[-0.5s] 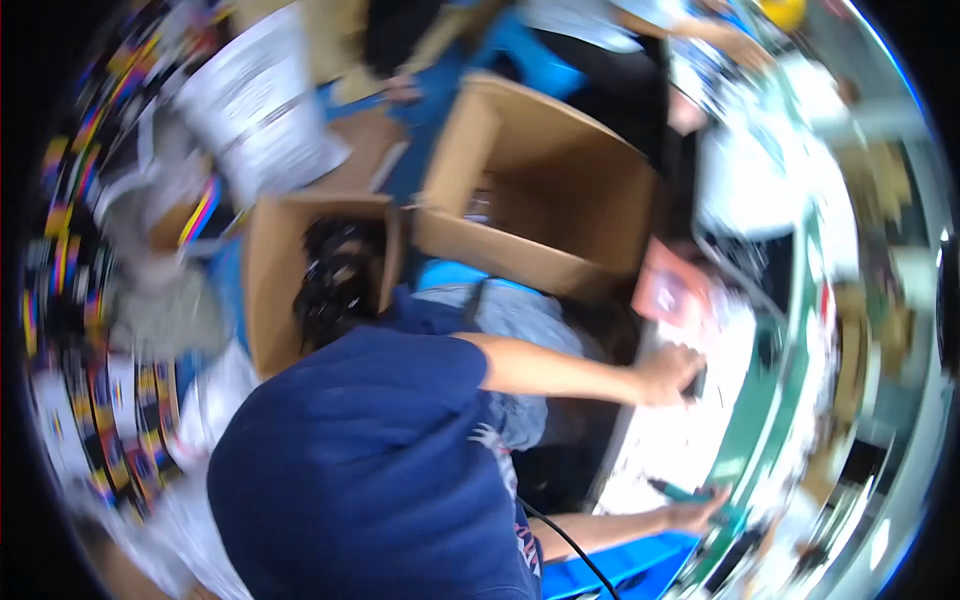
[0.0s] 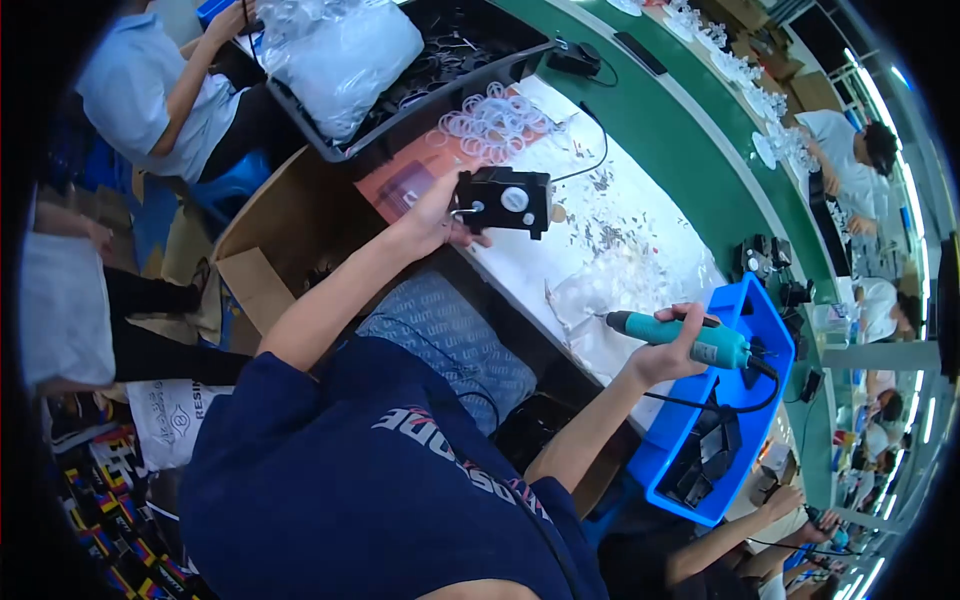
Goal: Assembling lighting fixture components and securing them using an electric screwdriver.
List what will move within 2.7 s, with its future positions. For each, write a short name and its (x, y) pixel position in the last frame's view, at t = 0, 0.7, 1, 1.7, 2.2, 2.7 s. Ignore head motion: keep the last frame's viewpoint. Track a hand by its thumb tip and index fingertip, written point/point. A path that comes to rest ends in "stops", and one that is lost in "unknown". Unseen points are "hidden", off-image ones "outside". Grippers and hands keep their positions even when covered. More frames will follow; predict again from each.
black fixture housing with cable: (502, 201) (516, 236) (515, 292) (526, 230) stops
teal electric screwdriver: (682, 336) (683, 337) (679, 341) (681, 340) (671, 304) (689, 319)
left hand: (473, 166)/(497, 186) (486, 217)/(489, 169) (486, 303)/(525, 248) (502, 259)/(518, 180) (434, 170)/(436, 140) (463, 163)/(464, 155)
right hand: (698, 306)/(696, 311) (707, 309)/(698, 313) (706, 310)/(702, 317) (710, 311)/(704, 318) (683, 268)/(689, 273) (703, 283)/(705, 288)

